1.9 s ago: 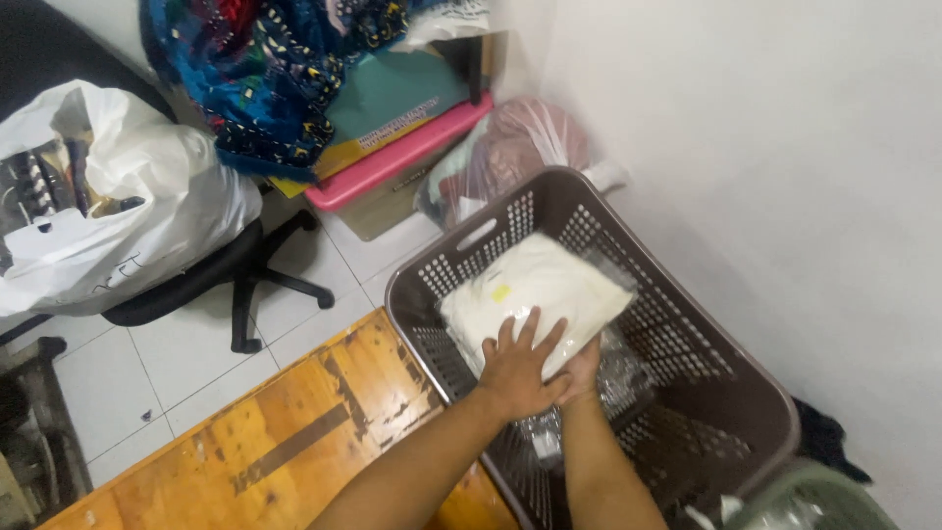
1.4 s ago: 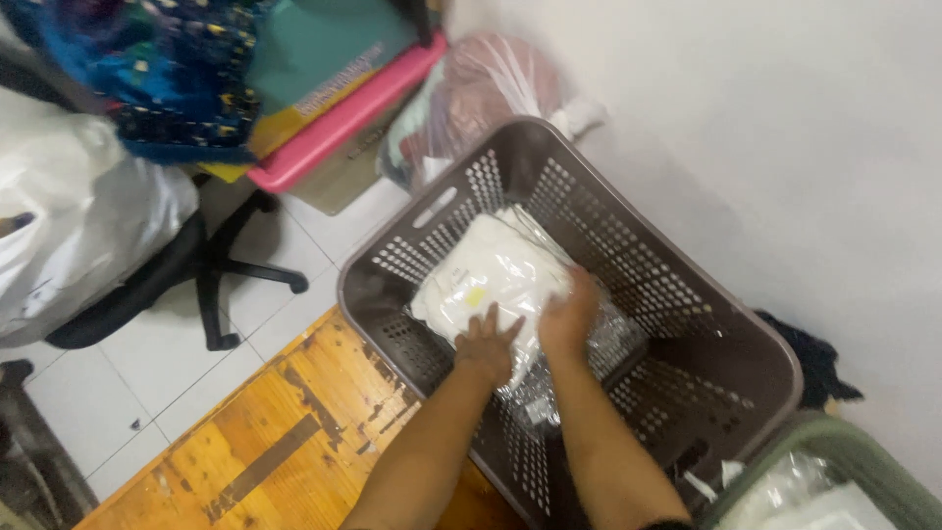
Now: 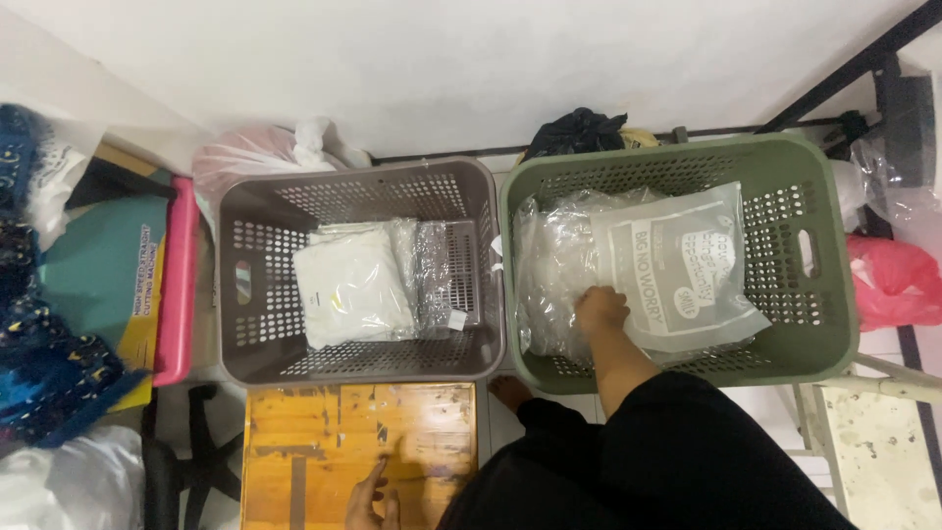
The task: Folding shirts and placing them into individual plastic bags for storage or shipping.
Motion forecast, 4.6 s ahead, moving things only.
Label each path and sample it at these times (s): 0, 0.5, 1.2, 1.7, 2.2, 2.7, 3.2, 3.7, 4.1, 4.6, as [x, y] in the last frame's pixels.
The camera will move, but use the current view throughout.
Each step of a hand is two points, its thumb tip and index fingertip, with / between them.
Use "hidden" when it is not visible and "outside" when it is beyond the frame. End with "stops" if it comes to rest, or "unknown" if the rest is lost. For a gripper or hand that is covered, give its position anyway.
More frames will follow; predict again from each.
clear plastic bag: [556, 280] [556, 280] [523, 271] [458, 279] [401, 362] [389, 430] [382, 406] [367, 377] [370, 449] [381, 465]
clear plastic bag: hidden hidden hidden [534, 356] [478, 414] [476, 389] [498, 319] [592, 266] [615, 280] [615, 269]
left hand: [390, 493]/[383, 460] outside/[395, 510] outside outside outside outside/[376, 520] [322, 506]/[324, 501] [309, 477]/[308, 475] outside/[326, 529] outside
right hand: [583, 299]/[588, 301] [623, 282]/[621, 287] [441, 322]/[444, 307] [386, 422]/[379, 415] outside/[324, 528] [413, 469]/[403, 425] [513, 334]/[518, 299] [647, 274]/[651, 256] [669, 297]/[690, 289] [681, 279]/[699, 285]

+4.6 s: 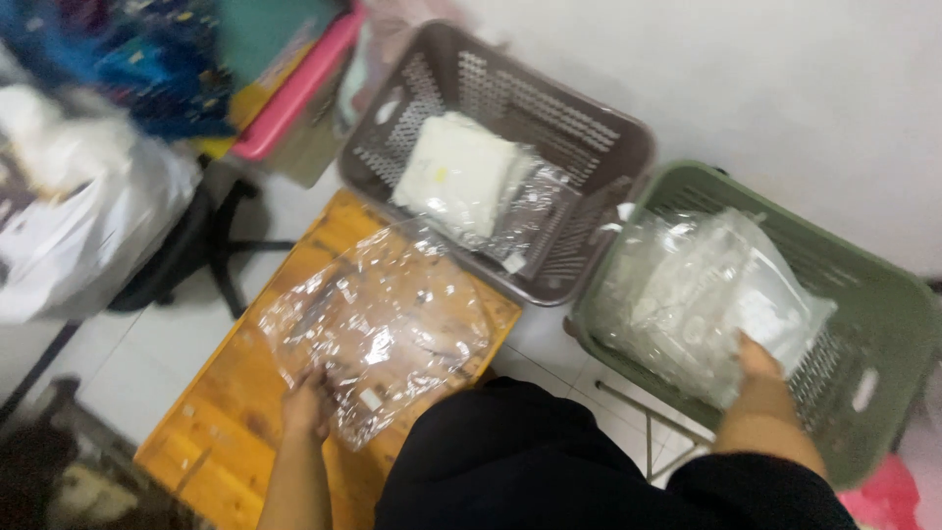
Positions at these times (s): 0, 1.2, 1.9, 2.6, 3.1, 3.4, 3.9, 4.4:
clear plastic bag: [380, 327] [249, 453] outside outside outside outside [259, 516] [273, 464]
left hand: [321, 367]/[319, 366] outside outside outside outside outside outside outside
right hand: [741, 332]/[746, 349] [311, 505]/[270, 492] outside outside outside outside outside/[306, 525] [321, 509]/[308, 486]

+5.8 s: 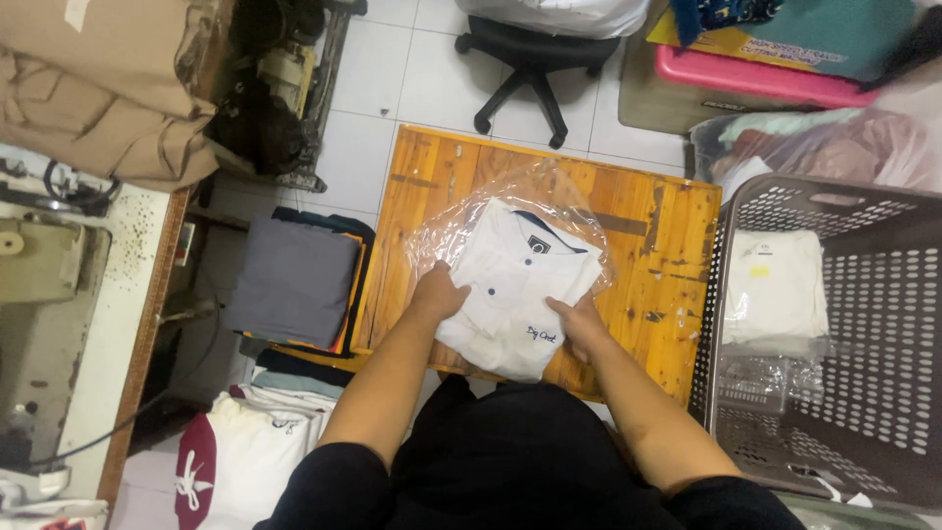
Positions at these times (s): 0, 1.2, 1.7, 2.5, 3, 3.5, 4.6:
clear plastic bag: [503, 221] [484, 264] [537, 242] [593, 238] [583, 225] [621, 198] [666, 194]
folded white polo shirt with navy collar: [518, 290] [565, 289] [643, 285] [706, 328] [624, 332] [594, 257] [642, 210]
left hand: [470, 286]/[447, 269] [419, 335]/[461, 292] [500, 290]/[504, 285] [575, 271]/[574, 272] [603, 245]/[612, 236] [687, 348]/[679, 323] [560, 265]/[595, 249]
right hand: [535, 290]/[571, 273] [558, 290]/[580, 273] [642, 294]/[666, 269] [710, 354]/[717, 326] [642, 355]/[637, 319] [610, 293]/[621, 265] [671, 189]/[731, 155]

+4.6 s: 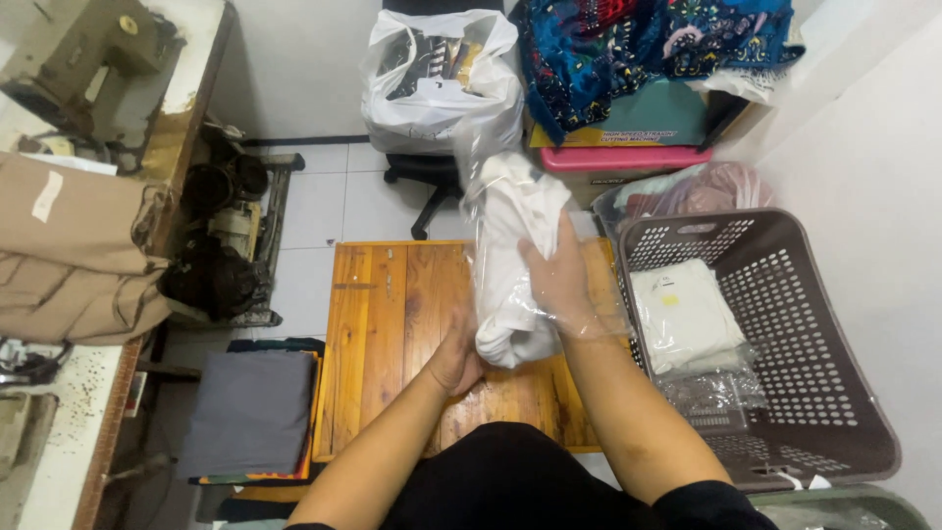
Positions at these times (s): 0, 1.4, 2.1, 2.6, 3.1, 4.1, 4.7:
clear plastic bag: [530, 243] [491, 286] [468, 291] [472, 294] [476, 302] [475, 308] [475, 299]
folded white polo shirt with navy collar: [515, 258] [495, 294] [469, 285] [469, 293] [476, 300] [480, 303] [475, 293]
left hand: [468, 315]/[497, 298] [468, 359]/[453, 313] [452, 372]/[452, 331] [456, 367]/[437, 330] [440, 379]/[431, 343] [433, 379]/[426, 361] [439, 350]/[428, 344]
right hand: [519, 235]/[558, 205] [488, 314]/[501, 285] [481, 297]/[479, 274] [507, 312]/[501, 282] [498, 340]/[501, 310] [570, 385]/[577, 392] [534, 337]/[539, 309]

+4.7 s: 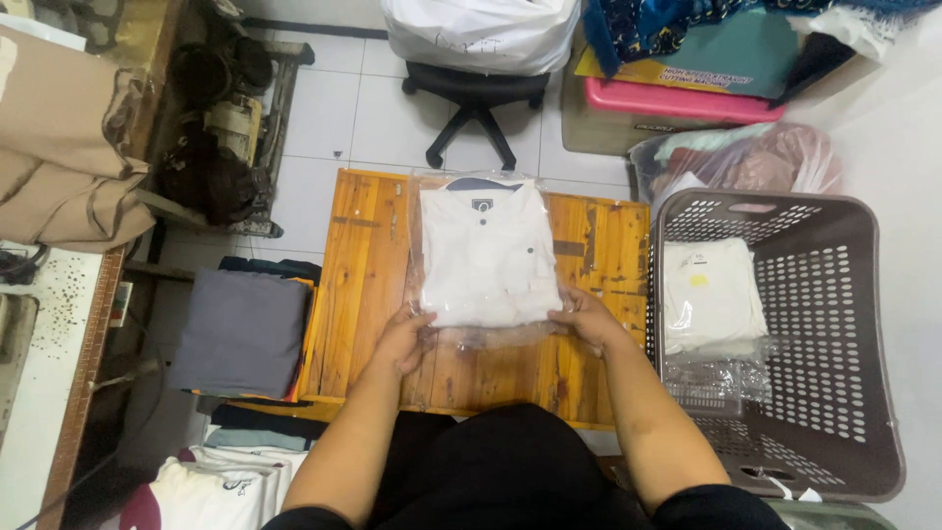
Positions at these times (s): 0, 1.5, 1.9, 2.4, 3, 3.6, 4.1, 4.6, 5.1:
clear plastic bag: [486, 261] [496, 285] [491, 301] [493, 291] [490, 286] [493, 273] stops
folded white polo shirt with navy collar: [487, 255] [492, 304] [490, 317] [492, 304] [492, 298] [496, 286] stops
left hand: [438, 313]/[428, 304] [418, 292]/[417, 258] [440, 251]/[417, 228] [470, 307]/[465, 279] [469, 292]/[466, 267] [498, 248]/[494, 222] [449, 210]/[449, 191] [434, 179]/[436, 180] [438, 174]/[434, 173]
right hand: [546, 314]/[555, 281] [594, 281]/[608, 258] [573, 248]/[580, 237] [506, 322]/[522, 288] [496, 318]/[508, 287] [503, 252]/[510, 227] [539, 225]/[556, 203] [559, 205]/[568, 198] [549, 211]/[550, 199]

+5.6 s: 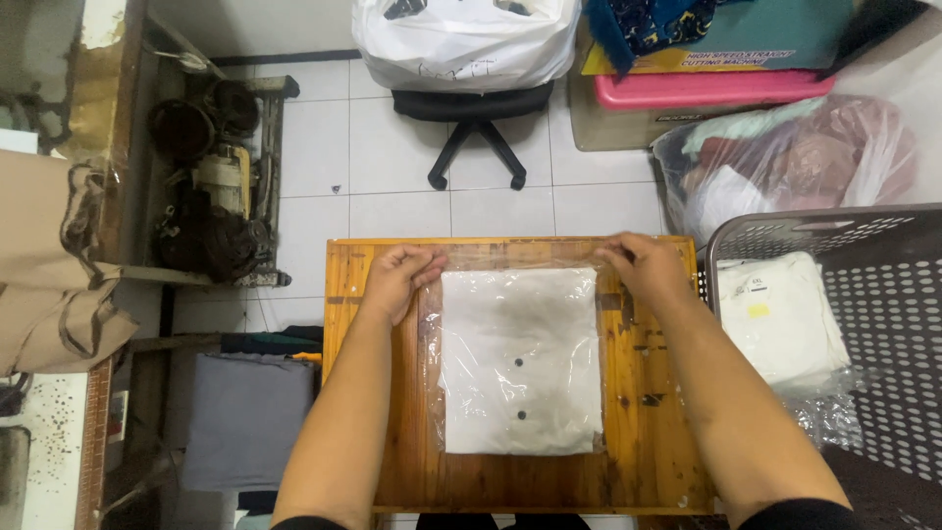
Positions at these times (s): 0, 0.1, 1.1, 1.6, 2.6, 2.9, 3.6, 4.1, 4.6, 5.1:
clear plastic bag: [517, 353] [518, 357] [517, 360] [523, 361] [619, 420] [621, 445] [913, 444] [845, 378] [827, 343] [827, 333]
folded white polo shirt with navy collar: [521, 361] [520, 360] [519, 360] [525, 361] [625, 414] [626, 441] [924, 435] [850, 375] [831, 340] [831, 330]
left hand: [430, 254]/[429, 252] [426, 262]/[425, 259] [441, 305]/[450, 285] [488, 292]/[486, 260] outside/[622, 469] outside/[599, 504] [809, 361]/[777, 360] [830, 337]/[810, 302] [823, 310]/[838, 283] [826, 355]/[845, 309]
right hand: [599, 259]/[601, 252] [607, 278]/[610, 270] [588, 301]/[595, 295] [579, 311]/[588, 299] [634, 419]/[629, 412] [666, 470]/[653, 450] outside [896, 438]/[879, 424] [830, 377]/[824, 389] [838, 374]/[836, 399]

